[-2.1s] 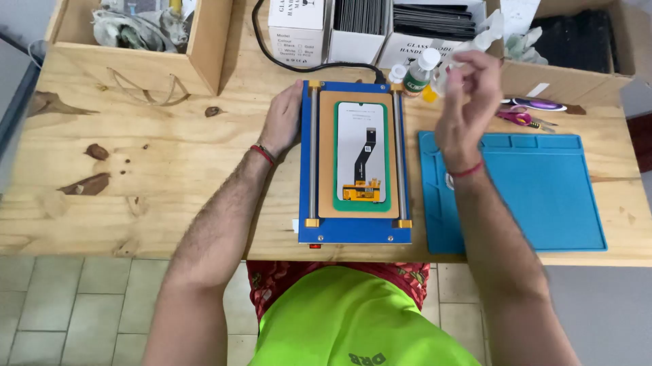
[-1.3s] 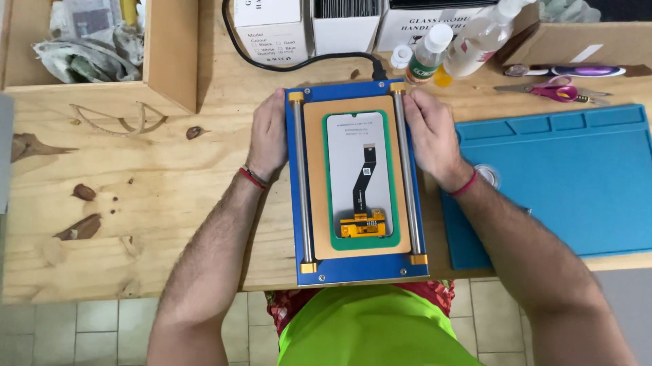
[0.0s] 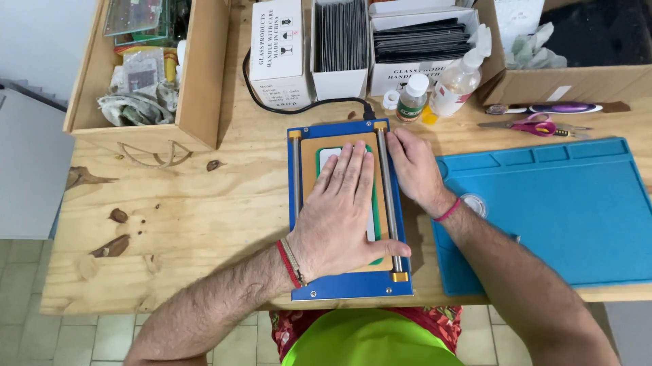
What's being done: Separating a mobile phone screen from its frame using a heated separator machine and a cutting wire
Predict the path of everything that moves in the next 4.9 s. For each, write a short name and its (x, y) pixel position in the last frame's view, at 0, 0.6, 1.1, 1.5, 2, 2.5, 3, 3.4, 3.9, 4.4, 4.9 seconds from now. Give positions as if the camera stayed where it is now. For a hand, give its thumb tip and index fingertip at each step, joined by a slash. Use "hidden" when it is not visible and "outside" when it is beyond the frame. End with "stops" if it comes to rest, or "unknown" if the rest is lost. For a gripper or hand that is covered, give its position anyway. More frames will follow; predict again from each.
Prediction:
left hand: (412, 253)/(367, 155) (396, 236)/(370, 150) (260, 136)/(278, 131) (275, 130)/(299, 130) (282, 129)/(288, 145) stops
right hand: (389, 134)/(396, 154) (388, 134)/(394, 154) (385, 134)/(384, 150) (385, 135)/(380, 149) (384, 135)/(381, 151) (385, 134)/(382, 149) (383, 135)/(379, 148) (385, 135)/(383, 151) stops

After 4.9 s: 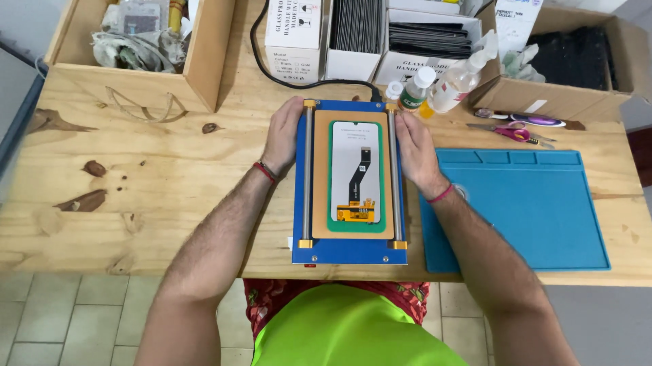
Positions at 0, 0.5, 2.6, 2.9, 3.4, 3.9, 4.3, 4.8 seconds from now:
left hand: (299, 99)/(304, 116) (300, 99)/(304, 117) (299, 93)/(307, 114) (299, 94)/(308, 115) (300, 92)/(311, 113) (299, 94)/(306, 116) (285, 93)/(299, 93) (417, 217)/(384, 129)

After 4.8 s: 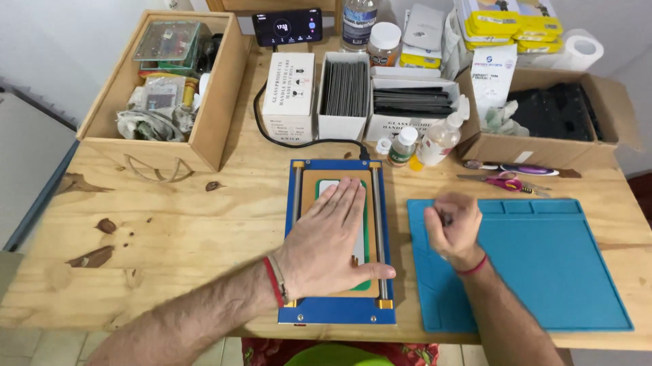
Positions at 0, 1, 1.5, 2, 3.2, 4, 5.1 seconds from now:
small round white spool of cutting wire: (449, 249) (449, 249) (449, 249) (449, 249) (446, 250) (463, 241) (335, 191)
short silver metal rod: (479, 284) (479, 284) (479, 284) (479, 284) hidden (490, 287) (381, 224)
left hand: (394, 274)/(360, 188) (396, 272)/(365, 191) (395, 263)/(364, 183) (263, 168)/(267, 181) (458, 241)/(462, 241) (444, 228)/(471, 233) (341, 194)/(327, 181)
right hand: (426, 208)/(443, 221) (437, 197)/(441, 196) (444, 195)/(447, 195) (564, 176)/(524, 200) (484, 283)/(486, 277) (498, 278)/(495, 277) (379, 216)/(383, 212)

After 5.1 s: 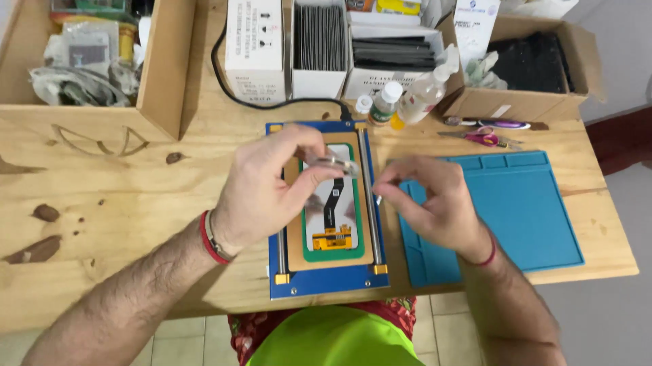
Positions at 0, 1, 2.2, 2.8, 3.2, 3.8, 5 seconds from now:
small round white spool of cutting wire: (332, 166) (247, 155) (229, 185) (231, 180) (235, 181) (240, 181) (235, 184)
short silver metal rod: (378, 197) (409, 171) (420, 165) (459, 202) (457, 201) (433, 189) (421, 194)
left hand: (339, 169)/(323, 154) (255, 153)/(260, 135) (249, 164)/(253, 170) (262, 161)/(255, 167) (264, 162)/(258, 166) (268, 161)/(261, 168) (261, 170)/(258, 173)
right hand: (378, 189)/(382, 184) (410, 160)/(410, 163) (430, 153)/(432, 158) (454, 187)/(457, 204) (452, 188)/(455, 203) (425, 185)/(428, 188) (412, 191)/(415, 193)

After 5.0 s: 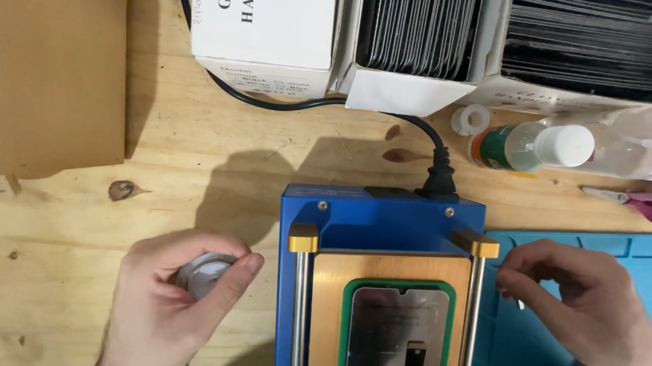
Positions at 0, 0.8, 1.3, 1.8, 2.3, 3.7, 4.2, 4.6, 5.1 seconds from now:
small round white spool of cutting wire: (212, 277) (209, 276) (207, 276) (213, 275) (226, 265) (218, 269) (236, 268) (222, 279) (212, 282)
short silver metal rod: (517, 300) (521, 302) (516, 304) (510, 303) (483, 291) (479, 297) (477, 298) (483, 298) (493, 299)
left hand: (259, 263)/(252, 272) (259, 261)/(249, 279) (253, 262)/(244, 281) (252, 261)/(245, 274) (240, 254)/(244, 264) (240, 253)/(237, 272) (258, 253)/(254, 270) (245, 264)/(239, 281) (231, 264)/(230, 275)
right hand: (500, 275)/(503, 280) (500, 278)/(503, 281) (496, 278)/(499, 286) (489, 278)/(490, 283) (487, 276)/(484, 275) (480, 280)/(467, 275) (475, 275)/(465, 278) (489, 276)/(468, 258) (490, 272)/(477, 272)

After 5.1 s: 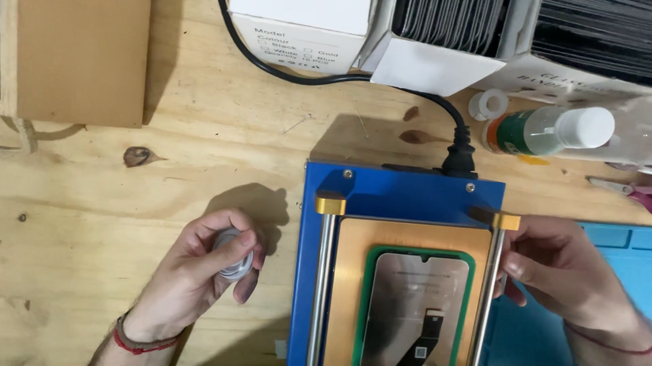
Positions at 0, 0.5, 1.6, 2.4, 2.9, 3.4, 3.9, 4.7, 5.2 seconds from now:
small round white spool of cutting wire: (232, 254) (248, 247) (262, 251) (256, 270) (249, 286) (240, 302) (230, 315) (219, 327) (211, 315)
short silver metal rod: (503, 283) (489, 291) (480, 314) (495, 311) (503, 293) (497, 286) (496, 283) (504, 285) (495, 294)
left hand: (251, 237)/(250, 248) (263, 230)/(258, 247) (276, 254)/(283, 244) (275, 248)/(276, 252) (268, 263)/(269, 269) (257, 277)/(258, 286) (247, 288)/(248, 297) (236, 296)/(239, 311) (219, 287)/(227, 295)
right hand: (503, 256)/(488, 257) (488, 265)/(481, 271) (475, 284)/(469, 295) (493, 281)/(487, 292) (501, 262)/(496, 274) (494, 256)/(487, 263) (495, 258)/(480, 256) (501, 262)/(489, 264) (496, 269)/(487, 272)

